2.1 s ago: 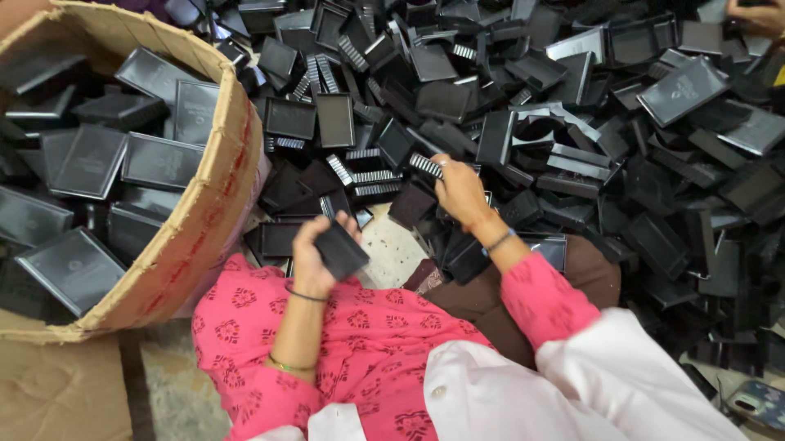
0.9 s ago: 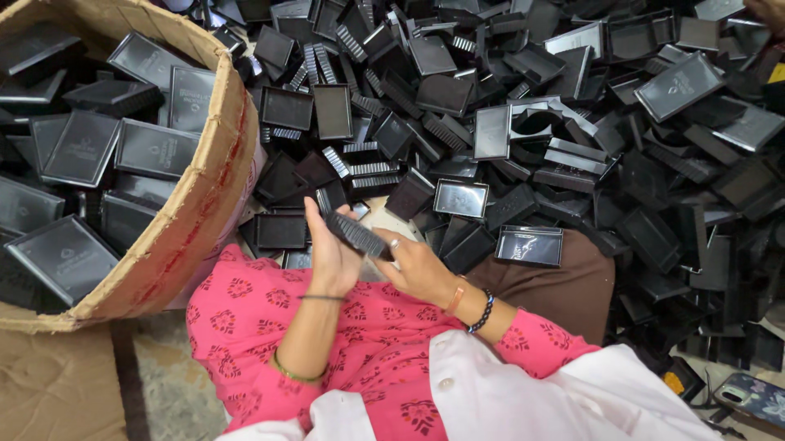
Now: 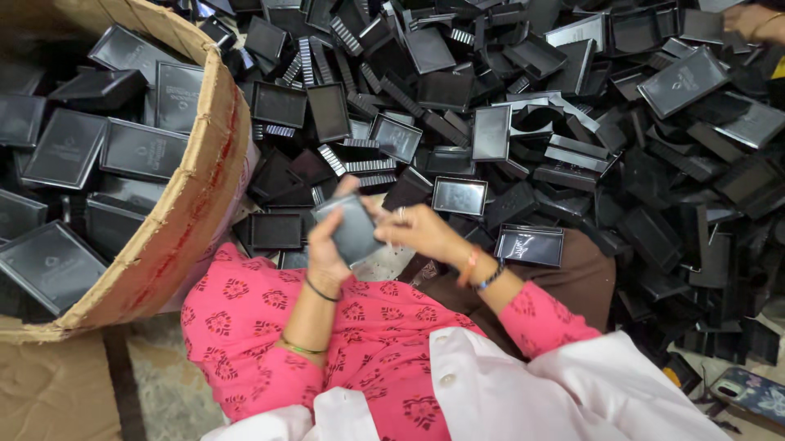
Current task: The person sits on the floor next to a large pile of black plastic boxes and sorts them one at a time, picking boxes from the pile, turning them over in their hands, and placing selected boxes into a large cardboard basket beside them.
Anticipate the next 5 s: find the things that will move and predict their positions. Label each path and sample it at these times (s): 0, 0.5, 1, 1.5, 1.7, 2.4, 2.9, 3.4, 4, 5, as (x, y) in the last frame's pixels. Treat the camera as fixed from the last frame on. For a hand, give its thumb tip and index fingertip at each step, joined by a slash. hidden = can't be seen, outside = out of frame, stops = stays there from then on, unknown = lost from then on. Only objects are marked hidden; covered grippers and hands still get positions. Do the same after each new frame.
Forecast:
ribbed black plastic box lid: (350, 228) outside stops
black plastic box base: hidden (345, 251) (346, 251) (302, 230) hidden hidden hidden hidden hidden hidden
glossy black plastic box lid: (408, 190) (387, 199) (348, 244) (300, 229) (72, 155) (144, 143) stops
black plastic box base: hidden hidden (407, 193) (407, 193) (403, 199) (338, 240) (372, 238) (360, 223) hidden hidden
black plastic box lid: hidden hidden hidden hidden hidden (437, 127) (384, 200) (363, 212) hidden (52, 59)
black plastic box base: hidden hidden hidden hidden hidden hidden (484, 187) (484, 187) (461, 192) (372, 243)
left hand: (326, 204)/(351, 185) (295, 216)/(339, 208) (294, 216)/(339, 214) (246, 202)/(248, 213) (98, 200)/(113, 178) (319, 210)/(321, 201) (321, 181)/(370, 172) (327, 199)/(340, 176) (272, 181)/(272, 161) (335, 191)/(379, 189)
right hand: (387, 230)/(386, 228) (397, 220)/(389, 194) (363, 279)/(363, 234) (372, 228)/(371, 212) (401, 195)/(413, 168) (452, 130)/(454, 122) (382, 232)/(391, 201) (360, 245)/(367, 206) (453, 215)/(457, 214) (383, 235)/(394, 192)

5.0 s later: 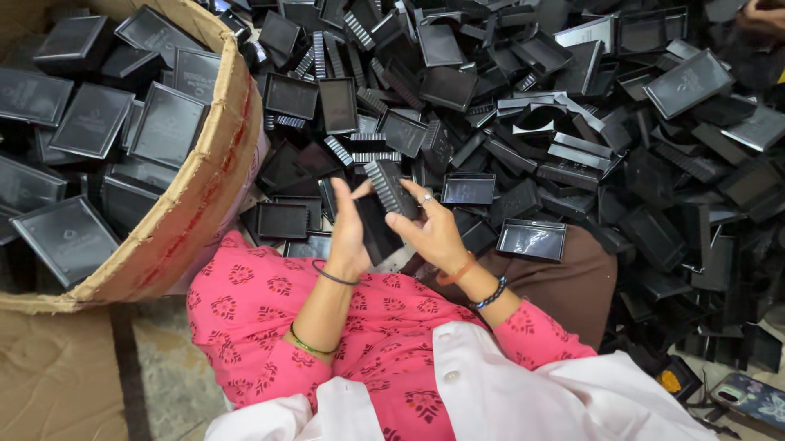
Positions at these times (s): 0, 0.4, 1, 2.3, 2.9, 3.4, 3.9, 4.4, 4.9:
black plastic box base: (377, 233) (361, 240) hidden hidden hidden hidden hidden hidden hidden
ribbed black plastic box lid: (391, 190) (367, 235) (68, 86) stops
black plastic box: hidden hidden (435, 202) (379, 220) (260, 181) (168, 167) (53, 149) stops
black plastic box base: hidden hidden hidden hidden (424, 217) (378, 244) (347, 256) (395, 268) (369, 241)
black plastic box lid: hidden hidden hidden hidden hidden hidden (453, 135) (395, 223) (396, 211)
left hand: (342, 184)/(385, 183) (318, 195)/(360, 197) (315, 192)/(328, 210) (326, 190)/(363, 180) (217, 171)/(237, 154) (357, 210)/(347, 202) (332, 229)/(334, 220) (378, 210)/(400, 217) (324, 200)/(367, 201)
right hand: (387, 228)/(400, 187) (373, 268)/(377, 224) (442, 221)/(438, 216) (382, 250)/(384, 213) (421, 201)/(419, 183) (399, 239)/(400, 226) (448, 160)/(449, 160) (413, 253)/(416, 231) (402, 238)/(405, 209)

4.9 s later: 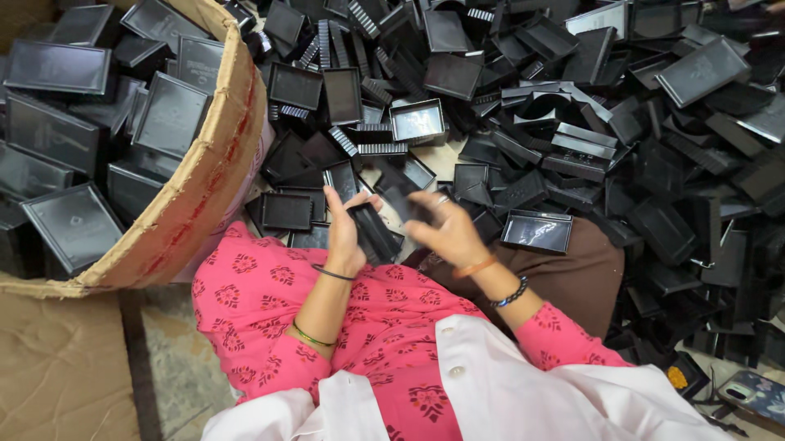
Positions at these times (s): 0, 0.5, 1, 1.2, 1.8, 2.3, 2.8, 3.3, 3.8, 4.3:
black plastic box base: (373, 233) (377, 232) (355, 220) hidden hidden hidden hidden hidden hidden hidden
glossy black box lid with logo: hidden (375, 220) (354, 214) (193, 157) (39, 146) stops
black plastic box base: hidden hidden hidden (389, 221) (344, 221) (346, 263) (360, 237) (347, 228) hidden hidden
ribbed black plastic box lid: hidden hidden hidden hidden hidden (372, 218) (370, 212) (347, 219) hidden hidden
left hand: (328, 191)/(371, 192) (382, 214)/(384, 209) (365, 210)/(363, 201) (159, 148)/(183, 128) (312, 206)/(332, 186) (330, 212)/(348, 219) (317, 186)/(356, 180) (311, 193)/(306, 201) (291, 207)/(259, 215) (284, 194)/(254, 211)
right hand: (406, 230)/(409, 200) (383, 244)/(382, 212) (380, 244)/(373, 211) (383, 226)/(381, 205) (377, 208)/(365, 219) (387, 208)/(378, 200) (373, 234)/(376, 197) (369, 245)/(362, 216) (305, 223)/(291, 215) (480, 202)/(484, 189)

